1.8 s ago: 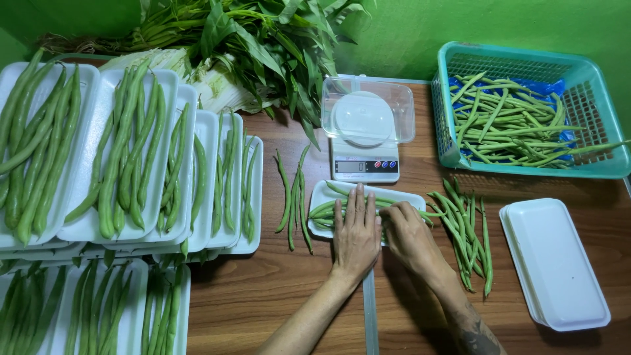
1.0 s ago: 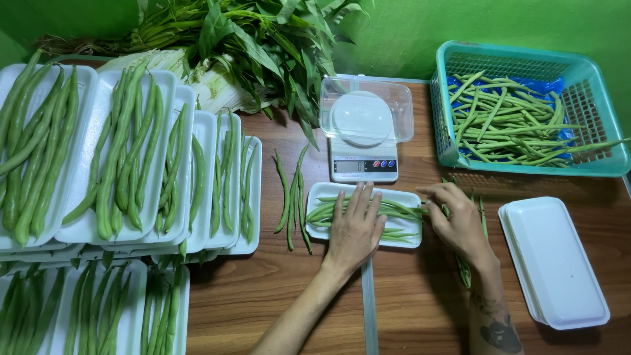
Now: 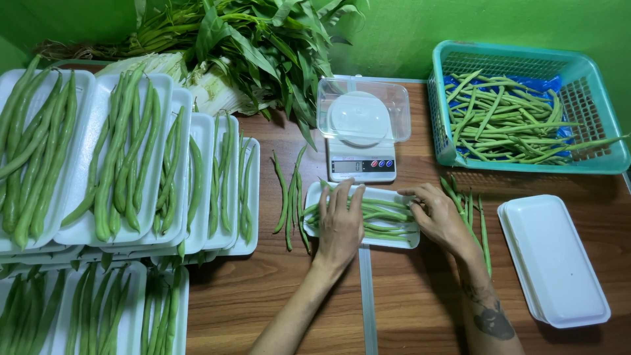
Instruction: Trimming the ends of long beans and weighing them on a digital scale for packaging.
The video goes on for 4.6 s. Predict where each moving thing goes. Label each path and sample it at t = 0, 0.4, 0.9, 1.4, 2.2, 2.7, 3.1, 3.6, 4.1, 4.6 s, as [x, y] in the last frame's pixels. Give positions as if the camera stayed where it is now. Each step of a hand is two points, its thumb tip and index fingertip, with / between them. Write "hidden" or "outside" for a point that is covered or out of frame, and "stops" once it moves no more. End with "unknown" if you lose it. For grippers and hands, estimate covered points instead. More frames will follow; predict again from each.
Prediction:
left hand: [356, 206]/[362, 188] [329, 204]/[335, 195] [376, 212]/[370, 191] [399, 232]/[378, 192] [321, 216]/[317, 207] [319, 215]/[316, 205] [312, 220]/[308, 197] [316, 220]/[323, 213] [317, 208]/[325, 203] [314, 211]/[318, 202]
right hand: [414, 203]/[400, 193] [402, 209]/[396, 199] [432, 201]/[423, 193] [417, 212]/[408, 197] [404, 203]/[399, 194] [413, 201]/[405, 189] [403, 200]/[398, 192] [458, 200]/[456, 191] [414, 217]/[411, 208] [428, 203]/[418, 196]

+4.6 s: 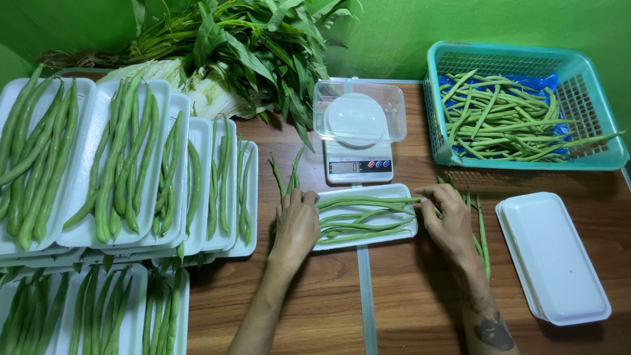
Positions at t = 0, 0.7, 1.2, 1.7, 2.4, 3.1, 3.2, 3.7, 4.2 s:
white foam tray: [359, 216] [358, 215] [356, 215] [355, 215] [359, 216] [357, 217] [357, 217] [360, 216] [313, 205]
bunch of green beans: [361, 217] [360, 216] [358, 213] [357, 213] [359, 213] [357, 215] [357, 215] [361, 213] [313, 207]
left hand: [311, 211]/[315, 202] [349, 219]/[341, 194] [367, 236]/[360, 196] [367, 233]/[356, 193] [373, 218]/[366, 189] [399, 236]/[383, 191] [397, 251]/[381, 189] [373, 249]/[374, 187] [342, 249]/[317, 161]
right hand: [424, 201]/[414, 194] [415, 204]/[410, 194] [372, 235]/[370, 225] [378, 224]/[377, 216] [432, 199]/[420, 190] [407, 207]/[408, 197] [417, 207]/[417, 196] [434, 210]/[437, 199] [397, 206]/[404, 193]

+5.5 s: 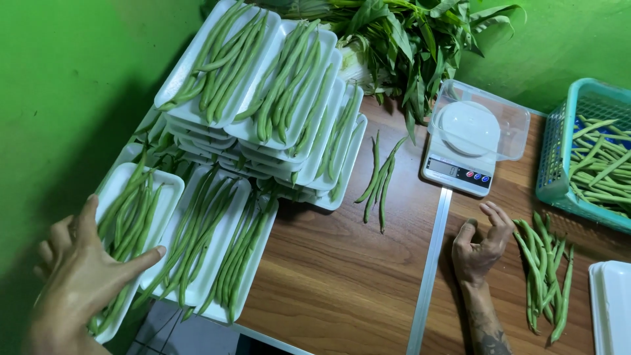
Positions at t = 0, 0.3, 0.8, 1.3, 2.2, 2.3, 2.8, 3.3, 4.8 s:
white foam tray: [126, 247] [149, 230] [143, 222] [144, 215] stops
bunch of green beans: [126, 237] [154, 222] [152, 212] [158, 214] stops
white foam tray of green beans: [283, 84] [283, 84] [283, 84] [283, 84] [283, 84] [283, 84] [310, 79] [292, 90] [296, 92]
left hand: [158, 253]/[87, 199] [178, 239]/[123, 189] [184, 228]/[125, 181] [194, 225]/[124, 177] [332, 207]/[315, 162] [328, 201]/[312, 161] [195, 37]/[174, 44] [204, 48]/[195, 48] [212, 50]/[223, 34]
right hand: [476, 222]/[483, 206] [478, 224]/[485, 207] [478, 223]/[483, 208] [478, 226]/[481, 209] [494, 200]/[498, 186] [441, 168]/[440, 155] [340, 92]/[339, 88] [319, 108]/[316, 113] [318, 111]/[317, 120]

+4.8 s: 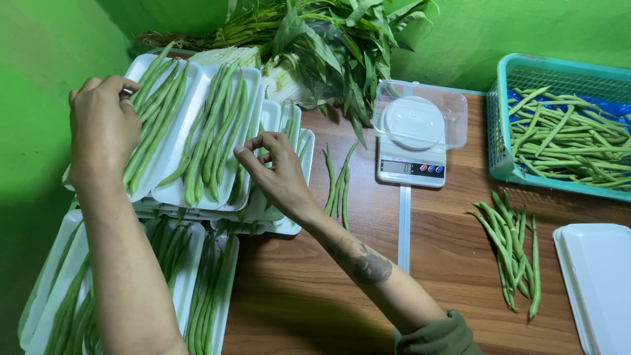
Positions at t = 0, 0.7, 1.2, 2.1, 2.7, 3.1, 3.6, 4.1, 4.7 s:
white foam tray: [598, 289] [598, 289] [598, 289] [598, 289] [598, 289] [621, 277] outside [448, 235] [431, 238]
left hand: [125, 105]/[133, 86] [119, 112]/[124, 101] [170, 110]/[133, 83] [245, 134]/[221, 100] [370, 172]/[363, 127] [420, 162]/[411, 128] [408, 167]/[403, 132] [392, 163]/[387, 127] [382, 160]/[375, 127]
right hand: [239, 150]/[245, 157] [237, 148]/[241, 157] [252, 144]/[245, 144] [250, 154]/[246, 131] [459, 170]/[460, 154] [561, 253]/outside [603, 261]/outside [436, 239]/[420, 210] [438, 215]/[434, 197]

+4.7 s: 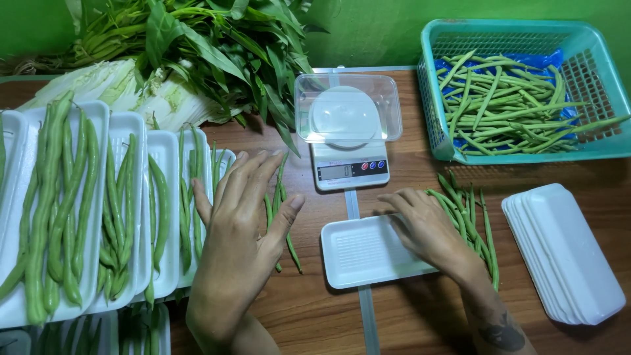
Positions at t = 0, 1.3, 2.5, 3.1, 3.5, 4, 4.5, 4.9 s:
white foam tray: [383, 249] [375, 249] [370, 244] stops
green bean: [288, 237] [288, 237] [354, 145] [365, 153] [355, 158] [414, 176] [339, 141] [329, 119]
left hand: [298, 202]/[283, 157] [277, 174]/[283, 154] [368, 174]/[376, 158] [372, 182]/[384, 165] [361, 185]/[362, 144] [386, 216]/[406, 180] [324, 169]/[308, 125] [297, 166]/[286, 126]
right hand: [386, 220]/[378, 201] [421, 216]/[420, 212] [388, 209]/[375, 172] [404, 174]/[407, 178] [573, 169]/[561, 156] [451, 209]/[453, 169] [378, 134]/[372, 125] [339, 132]/[343, 130]

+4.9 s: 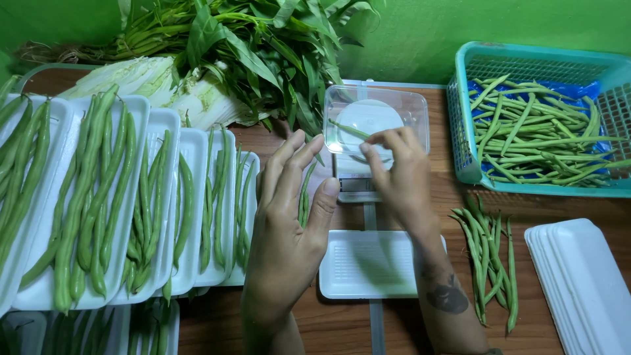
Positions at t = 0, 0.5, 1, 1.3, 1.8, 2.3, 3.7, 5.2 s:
green bean: [306, 207] [351, 195] [405, 181] [436, 189] [432, 163] [356, 143] [364, 147] [372, 151]
green bean: [292, 217] [292, 217] [292, 217] [292, 217] [292, 217] [292, 217] hidden [404, 234]
left hand: [330, 182]/[321, 140] [340, 187]/[333, 147] [390, 208]/[392, 201] [397, 235]/[402, 223] [379, 213]/[380, 198] [310, 186]/[313, 157] [321, 180]/[316, 154] [370, 197]/[370, 184]
right hand: [365, 147]/[369, 145] [305, 195]/[309, 176] [403, 175]/[421, 165] [468, 153]/[482, 148] [432, 160]/[451, 115] [350, 139]/[345, 116] [383, 133]/[381, 125] [387, 215]/[376, 198]

